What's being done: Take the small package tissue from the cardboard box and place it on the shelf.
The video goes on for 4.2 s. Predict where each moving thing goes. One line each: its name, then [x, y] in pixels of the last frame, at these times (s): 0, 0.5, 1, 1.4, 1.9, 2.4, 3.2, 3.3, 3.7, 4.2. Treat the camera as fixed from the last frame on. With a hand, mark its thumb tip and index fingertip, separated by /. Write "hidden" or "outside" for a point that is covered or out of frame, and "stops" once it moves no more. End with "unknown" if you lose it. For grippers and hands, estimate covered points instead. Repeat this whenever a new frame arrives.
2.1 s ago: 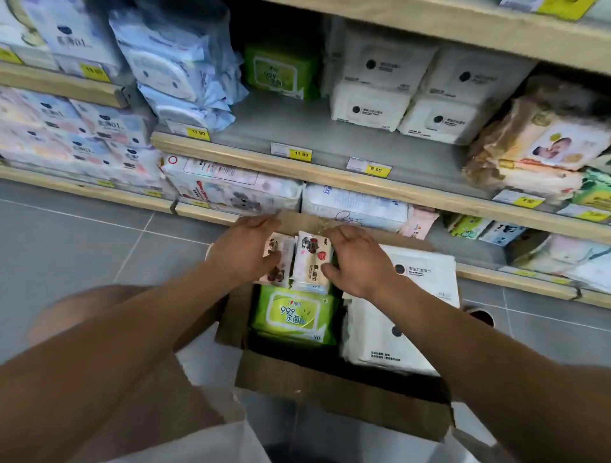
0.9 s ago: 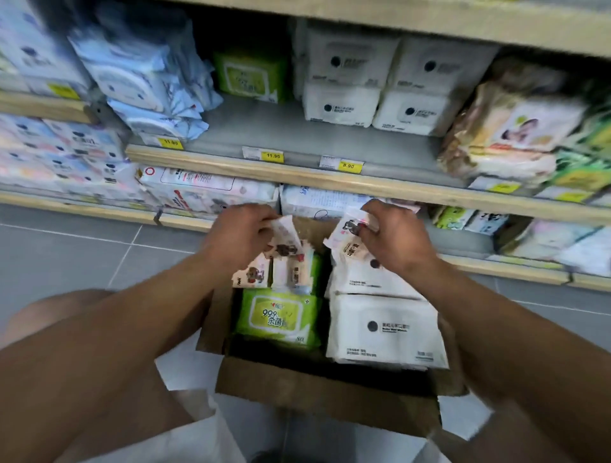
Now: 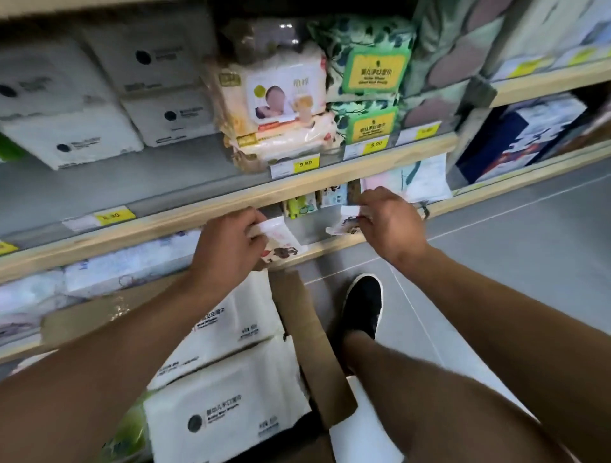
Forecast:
small pink cartoon tissue pack: [278, 242] [292, 235] [292, 239] [293, 241] [313, 229] [311, 211] [308, 204] [302, 205] stops
small cream and pink cartoon tissue pack: [347, 221] [331, 217] [331, 209] [332, 199] stops
left hand: [263, 237]/[268, 223] [282, 230]/[286, 220] [284, 234]/[288, 226] [287, 235]/[290, 227] [306, 225]/[308, 219] [308, 211]/[307, 204] [312, 232]/[312, 204] [315, 236]/[310, 207] [255, 285]/[250, 242] [48, 406]/[43, 352]
right hand: [365, 218]/[359, 205] [349, 220]/[343, 216] [347, 209]/[344, 204] [328, 229]/[335, 191] [338, 243]/[348, 205] [329, 247]/[340, 210] [331, 248]/[337, 212] [334, 248]/[337, 211] [291, 274]/[292, 225] [112, 381]/[101, 323]

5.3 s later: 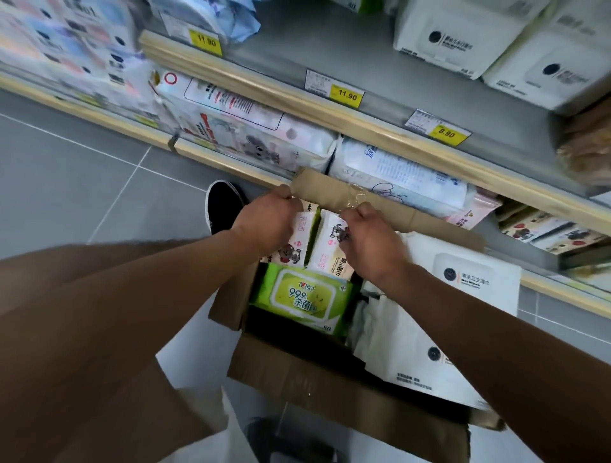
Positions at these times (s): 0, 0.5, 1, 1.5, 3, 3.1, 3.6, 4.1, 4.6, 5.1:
small pink cartoon tissue pack: [295, 239] [357, 239] outside outside [560, 259] [572, 257] [554, 244] [538, 233] [534, 229] [534, 229]
small cream and pink cartoon tissue pack: [331, 245] [413, 231] outside outside [570, 243] stops
left hand: [285, 227]/[298, 211] [338, 217]/[352, 200] [602, 255]/outside [587, 277]/[606, 271] [554, 251]/[561, 242] [561, 250]/[569, 243] [538, 244]/[546, 237] [542, 226]/[515, 219] [591, 290]/[597, 249] [496, 279]/[509, 226]
right hand: [343, 238]/[343, 213] [456, 242]/[442, 221] outside outside [546, 272]/[582, 240] [546, 279]/[583, 243] [537, 300]/[568, 267] [533, 290]/[560, 261] outside [547, 307]/[577, 250]

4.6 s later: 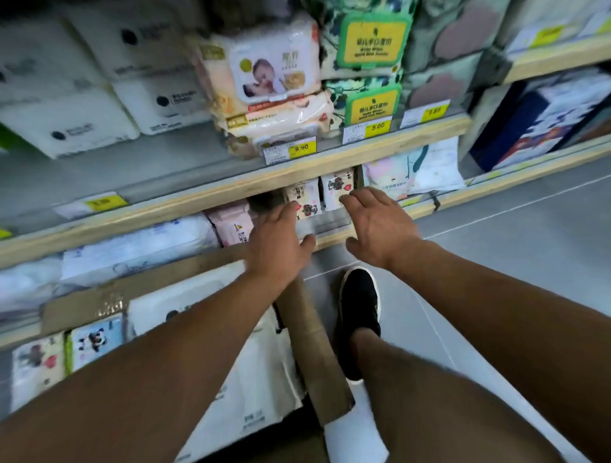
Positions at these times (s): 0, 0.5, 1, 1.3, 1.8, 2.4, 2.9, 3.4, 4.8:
small beige cartoon tissue pack: [38, 368] [38, 368] [38, 368] [38, 368] [40, 380] outside [91, 283] [287, 238] [298, 223]
small blue panda tissue pack: [97, 342] [97, 342] [97, 342] [97, 342] [90, 361] [50, 347] [211, 237] [364, 203] [339, 201]
left hand: [312, 233]/[294, 198] [91, 334]/[79, 275] outside [12, 383]/[10, 340] [31, 378]/[21, 343] outside [58, 269]/[55, 248] [277, 233]/[279, 222] [292, 220]/[294, 211]
right hand: [347, 238]/[344, 195] [159, 321]/[154, 251] [35, 398]/[32, 340] [78, 374]/[75, 327] [86, 357]/[72, 324] [45, 340]/[28, 333] [227, 233]/[220, 219] [387, 202]/[382, 191] [357, 200]/[353, 187]

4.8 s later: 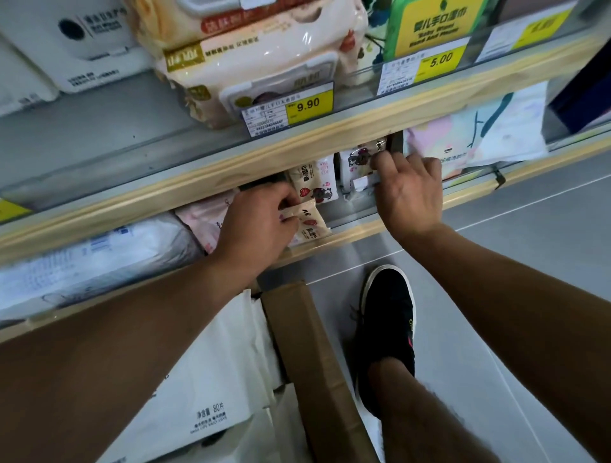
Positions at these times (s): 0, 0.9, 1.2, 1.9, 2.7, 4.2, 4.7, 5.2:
small beige cartoon tissue pack: [305, 222] [331, 195] [328, 185] [315, 181] stops
small blue panda tissue pack: [364, 182] [363, 166] stops
small cream and pink cartoon tissue pack: [42, 414] [42, 414] [42, 414] [42, 414] [42, 414] outside outside [257, 309]
left hand: [297, 218]/[299, 205] [323, 203]/[324, 189] [320, 186]/[321, 167] [302, 266]/[284, 189] outside outside outside outside
right hand: [391, 182]/[386, 162] [375, 245]/[374, 185] [360, 246]/[366, 186] [374, 262]/[372, 155] outside outside outside [357, 283]/[339, 250]

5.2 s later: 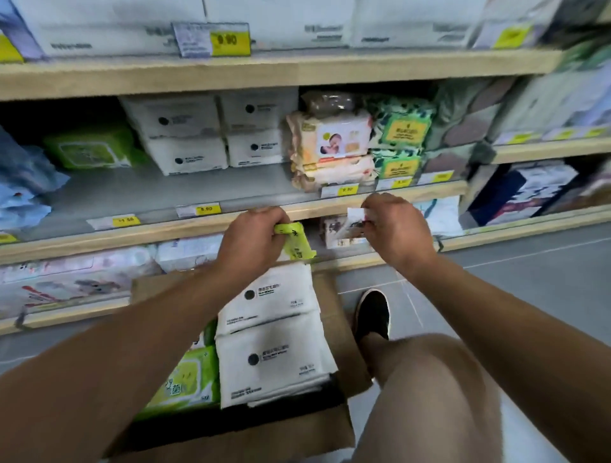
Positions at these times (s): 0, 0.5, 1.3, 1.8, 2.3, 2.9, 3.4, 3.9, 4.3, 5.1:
small green tissue pack: [295, 242] [343, 247] [339, 246] [340, 246] [344, 240] [343, 238] [344, 235] stops
small cream and pink cartoon tissue pack: [352, 224] [383, 233] [368, 237] [363, 233] [365, 228] stops
left hand: [281, 235]/[288, 227] [336, 243]/[342, 235] [334, 241]/[339, 235] [336, 240]/[340, 235] [339, 234]/[343, 229] [337, 235]/[339, 228] [342, 228]/[343, 216] [342, 249]/[338, 226] [251, 293]/[250, 261] [136, 336]/[141, 305]
right hand: [372, 221]/[369, 215] [399, 235]/[395, 227] [382, 236]/[377, 233] [375, 231]/[371, 227] [367, 250]/[369, 221] [362, 258]/[366, 230] [364, 257]/[368, 228] [367, 258]/[369, 223] [289, 291]/[286, 250] [169, 332]/[169, 296]

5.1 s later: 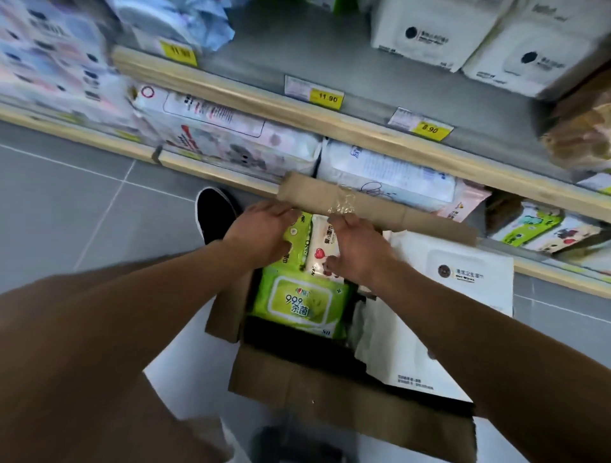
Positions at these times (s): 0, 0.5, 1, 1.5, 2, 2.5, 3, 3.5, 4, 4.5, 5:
small green tissue pack: [296, 240] [294, 240] [284, 244] [396, 229] [584, 267] [598, 265] [548, 250] [557, 244] [540, 238] [564, 235] [564, 235]
small beige cartoon tissue pack: [325, 247] [322, 250] [337, 256] [487, 256] outside outside [588, 255] [566, 246] [575, 250] [610, 261] [610, 261]
left hand: [288, 244]/[297, 210] [280, 235]/[287, 206] [272, 234]/[281, 217] [381, 216]/[394, 191] [578, 249]/[595, 234] [590, 257]/[603, 250] [547, 240]/[556, 232] [546, 238]/[559, 230] [531, 235]/[543, 221] [571, 257]/[581, 224] [522, 291]/[530, 238]
right hand: [325, 259]/[331, 215] [327, 260]/[335, 219] [357, 256]/[346, 236] [534, 264]/[519, 238] outside outside [603, 260]/[597, 251] [584, 251]/[589, 235] [567, 268]/[581, 248] [604, 289]/outside [584, 320]/outside

